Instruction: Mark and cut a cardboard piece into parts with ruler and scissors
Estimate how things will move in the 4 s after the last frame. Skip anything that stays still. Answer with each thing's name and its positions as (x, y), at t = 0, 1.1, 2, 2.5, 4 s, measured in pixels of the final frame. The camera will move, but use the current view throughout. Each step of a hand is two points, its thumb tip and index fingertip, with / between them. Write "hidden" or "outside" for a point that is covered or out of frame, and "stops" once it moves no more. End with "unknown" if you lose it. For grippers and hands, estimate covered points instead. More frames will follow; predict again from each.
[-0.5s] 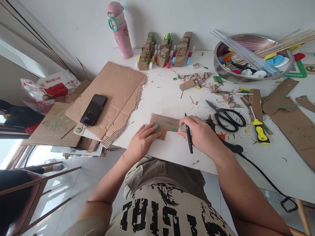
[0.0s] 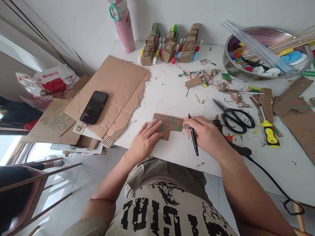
black marker pen: (193, 136) (205, 131) (206, 133) (201, 133) (208, 135)
clear plastic ruler: (176, 123) (189, 117) (190, 118) (185, 118) (192, 120)
left hand: (155, 137)/(162, 134) (163, 139)/(169, 122) stops
right hand: (188, 126)/(180, 129) (189, 126)/(184, 130) (193, 127)/(189, 133) (194, 127)/(186, 134) (193, 129)/(193, 131)

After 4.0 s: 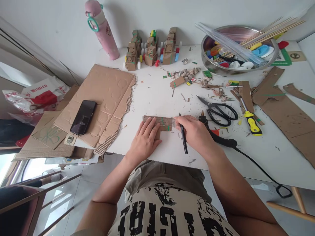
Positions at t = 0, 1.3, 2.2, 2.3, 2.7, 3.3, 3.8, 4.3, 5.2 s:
black marker pen: (183, 134) (190, 140) (181, 142) stops
small cardboard piece with green stripes: (157, 126) (154, 127) (159, 123) (162, 122) (165, 125) (165, 122) (162, 121) stops
clear plastic ruler: (167, 122) (181, 119) (205, 132) stops
black scissors: (218, 111) (218, 111) (216, 111) (216, 111) (220, 123) (229, 118) (216, 119) (220, 119) (219, 119)
left hand: (156, 138)/(160, 124) (156, 130)/(157, 113) (162, 110)/(156, 115) (169, 112)/(160, 116) (178, 115)/(173, 111) (178, 110)/(176, 108) (174, 110)/(175, 109) stops
right hand: (182, 127)/(181, 129) (176, 123)/(176, 121) unknown

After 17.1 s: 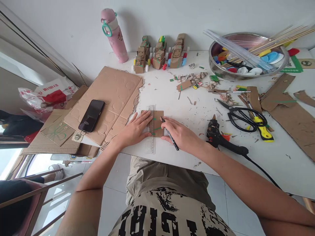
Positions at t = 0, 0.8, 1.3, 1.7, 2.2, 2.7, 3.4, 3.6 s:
black marker pen: (170, 134) (171, 134) (171, 134) (171, 134) (171, 134) (171, 134) (173, 116) (172, 117)
right hand: (160, 135)/(159, 134) (161, 134)/(160, 133) (161, 134)/(160, 133) (161, 134)/(160, 133) (161, 135)/(161, 132) (161, 134)/(161, 132) (159, 111)/(159, 115) (160, 114)/(165, 113)

